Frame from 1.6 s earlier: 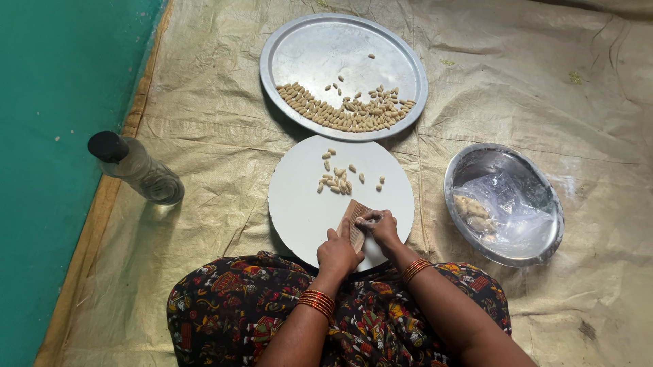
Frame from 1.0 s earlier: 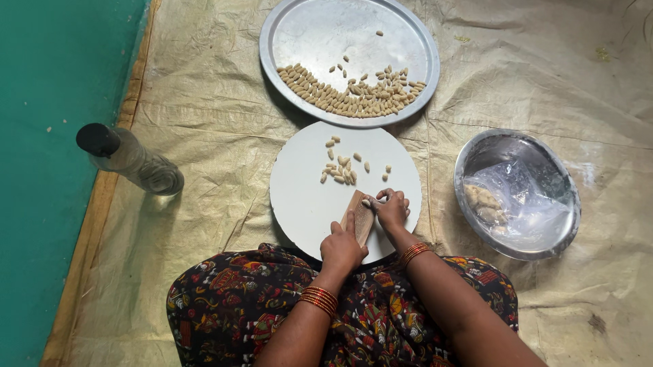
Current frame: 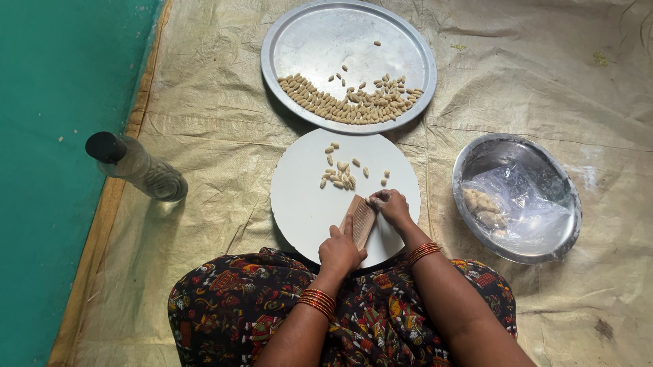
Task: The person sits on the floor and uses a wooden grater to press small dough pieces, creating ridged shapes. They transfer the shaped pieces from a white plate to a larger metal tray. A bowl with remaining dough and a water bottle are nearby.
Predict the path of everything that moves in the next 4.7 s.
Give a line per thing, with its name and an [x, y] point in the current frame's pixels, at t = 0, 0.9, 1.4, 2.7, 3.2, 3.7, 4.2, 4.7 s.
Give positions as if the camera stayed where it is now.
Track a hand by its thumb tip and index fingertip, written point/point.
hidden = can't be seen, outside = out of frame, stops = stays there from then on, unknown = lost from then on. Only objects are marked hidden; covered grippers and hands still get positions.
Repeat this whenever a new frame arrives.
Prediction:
small dough piece: [370, 201] [365, 175] stops
small dough piece: [384, 182] [387, 178] [384, 186] [367, 210] [370, 206] [371, 185] stops
right hand: [370, 200]/[371, 198] [385, 187]/[385, 182] [382, 184]/[380, 184] [368, 209]/[380, 208] [374, 194]/[378, 203] [378, 173]/[377, 170] [391, 179]/[391, 174] [394, 177]/[393, 177]

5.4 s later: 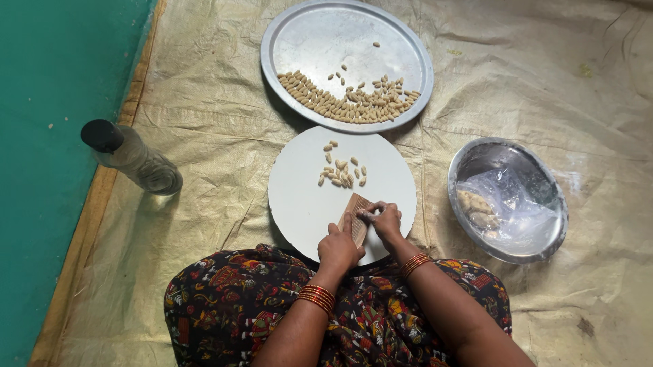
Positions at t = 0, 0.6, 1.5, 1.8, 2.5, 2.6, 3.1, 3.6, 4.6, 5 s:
ridged wooden board: [355, 218] [355, 218] [358, 219] [354, 229] [360, 239] stops
small dough piece: [361, 212] [365, 202] [393, 226] [393, 226] [393, 226] [393, 226] [385, 205] [383, 118] hidden hidden
left hand: [363, 251]/[344, 211] [363, 250]/[344, 211] [362, 262]/[347, 225] [363, 292]/[346, 252] [331, 267]/[304, 223] [330, 243]/[299, 203] [338, 201]/[315, 182] [340, 203]/[319, 186] stops
right hand: [359, 213]/[367, 214] [361, 199]/[372, 202] [397, 193]/[395, 191] [406, 183]/[402, 179] [398, 202]/[398, 199] [395, 206]/[398, 199] [387, 209]/[387, 202] [384, 139]/[388, 131] [359, 172]/[353, 166] [364, 172]/[362, 163]

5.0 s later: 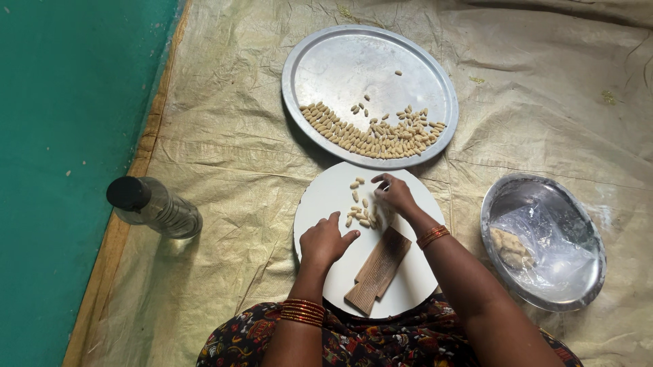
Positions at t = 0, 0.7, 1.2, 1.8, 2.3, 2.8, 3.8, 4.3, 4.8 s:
right hand: [377, 193]/[375, 183] [360, 187]/[356, 180] [359, 184]/[348, 183] [359, 178]/[355, 172] [367, 152]/[365, 148] [390, 212]/[388, 206] [365, 206]/[362, 200] [370, 160]/[368, 156] [379, 214]/[373, 208]

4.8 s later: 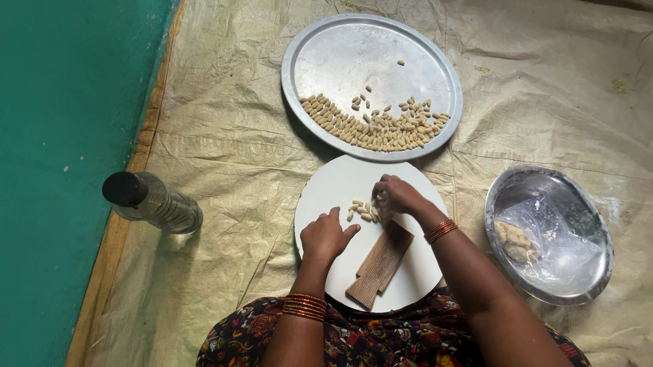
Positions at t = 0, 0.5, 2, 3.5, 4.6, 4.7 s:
right hand: [380, 205]/[375, 199] [383, 160]/[383, 159] [363, 190]/[359, 184] [362, 213]/[351, 208] [358, 177]/[351, 174] [364, 154]/[355, 151]

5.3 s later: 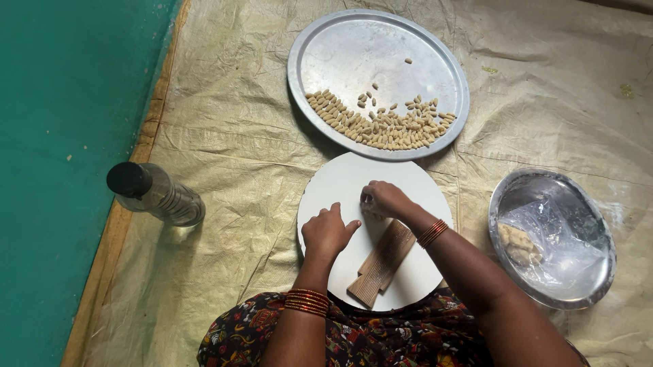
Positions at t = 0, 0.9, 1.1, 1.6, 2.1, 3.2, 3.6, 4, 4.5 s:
right hand: [366, 205]/[364, 199] [370, 200]/[368, 192] [372, 195]/[367, 191] [388, 148]/[387, 147] [385, 216]/[378, 207] [394, 159]/[392, 156] [383, 210]/[377, 201] [381, 194]/[380, 190] [388, 145]/[388, 143]

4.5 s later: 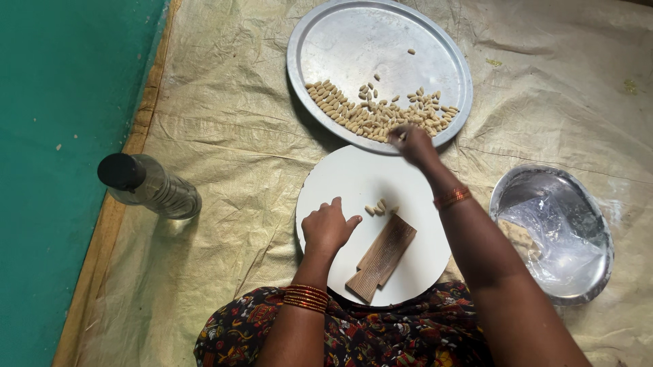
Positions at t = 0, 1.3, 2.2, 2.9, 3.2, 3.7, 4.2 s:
right hand: [389, 140]/[390, 138] [384, 176]/[383, 168] [381, 211]/[380, 205] [383, 125]/[379, 121] [377, 170]/[380, 164] [384, 123]/[384, 116] [368, 204]/[362, 201]

